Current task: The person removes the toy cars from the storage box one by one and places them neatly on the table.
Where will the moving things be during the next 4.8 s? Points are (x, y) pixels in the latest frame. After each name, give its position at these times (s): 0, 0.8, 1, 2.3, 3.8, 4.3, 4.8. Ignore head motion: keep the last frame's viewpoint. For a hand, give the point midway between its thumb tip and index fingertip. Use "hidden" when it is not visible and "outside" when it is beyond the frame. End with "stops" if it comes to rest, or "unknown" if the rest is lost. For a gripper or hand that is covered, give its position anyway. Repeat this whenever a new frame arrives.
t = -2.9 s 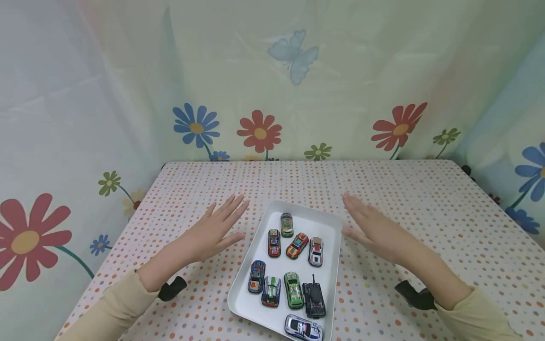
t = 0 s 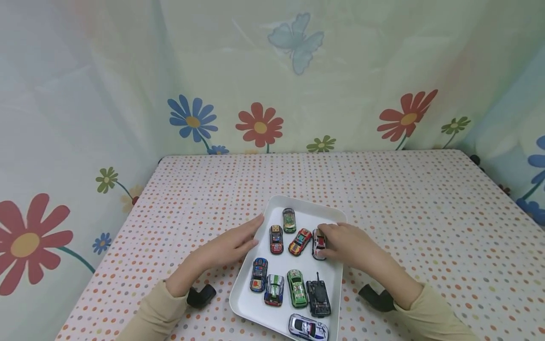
white and red toy car: (318, 244) (319, 244) (319, 247) (351, 213) hidden (346, 211) (346, 211)
right hand: (330, 243) (330, 242) (329, 240) (364, 201) (318, 206) (318, 234) (317, 239)

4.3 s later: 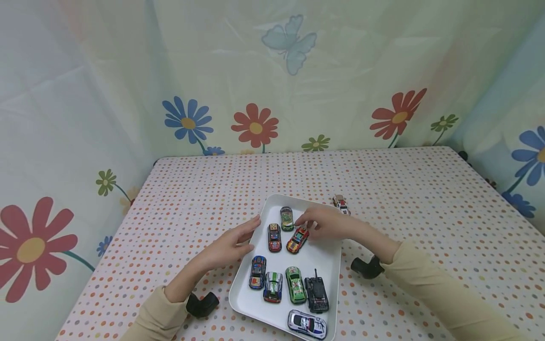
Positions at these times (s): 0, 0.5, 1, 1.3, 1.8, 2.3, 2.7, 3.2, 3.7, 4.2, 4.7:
orange and red toy car: (298, 240) (297, 241) (295, 240) (297, 236) (306, 226) (341, 198) (364, 192) (362, 200) stops
right hand: (315, 231) (314, 236) (311, 234) (312, 231) (324, 219) (360, 195) (383, 191) (381, 199) stops

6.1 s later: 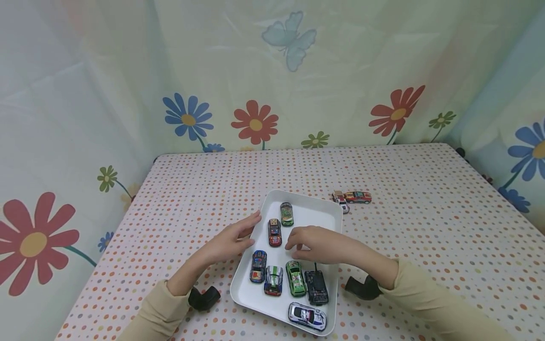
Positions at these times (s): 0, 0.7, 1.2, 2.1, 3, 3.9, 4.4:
bright green toy car: (295, 278) (297, 285) (298, 285) (299, 287) (307, 237) (363, 201) (360, 205)
right hand: (302, 254) (300, 270) (303, 271) (306, 278) (323, 224) (387, 193) (385, 200)

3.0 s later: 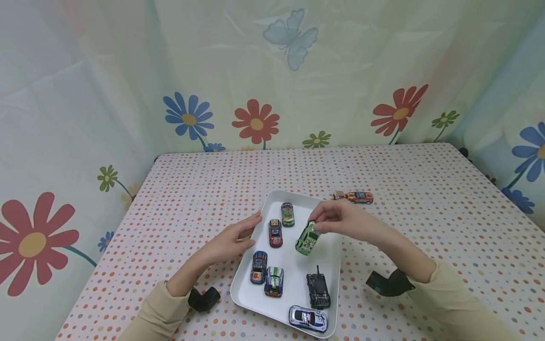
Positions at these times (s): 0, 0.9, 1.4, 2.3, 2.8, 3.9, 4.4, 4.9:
bright green toy car: (308, 238) (365, 201) (362, 205) stops
right hand: (325, 225) (390, 193) (387, 200) (388, 205) (390, 207) (326, 236) (324, 272) (326, 281)

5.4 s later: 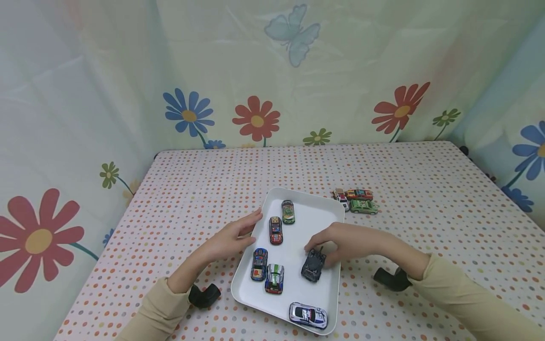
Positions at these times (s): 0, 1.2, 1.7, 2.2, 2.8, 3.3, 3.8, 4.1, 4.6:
dark toy tank: (313, 265) (310, 240) (328, 217) (364, 195) (387, 189) stops
right hand: (327, 259) (325, 237) (347, 211) (384, 190) (407, 185) (408, 188) (411, 192) (411, 193) (408, 189)

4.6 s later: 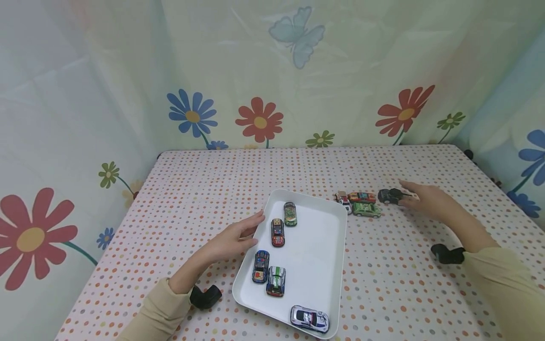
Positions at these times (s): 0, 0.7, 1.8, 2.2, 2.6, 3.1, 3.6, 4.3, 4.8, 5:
olive green toy car: (290, 214) (290, 214) (291, 217) (290, 219) (288, 221) (287, 230) (292, 233) (360, 206) (399, 211) (403, 213)
right hand: (412, 193) (324, 184) (302, 212) (304, 212) (306, 217) (301, 227) (304, 231) (378, 203) (419, 208) (420, 210)

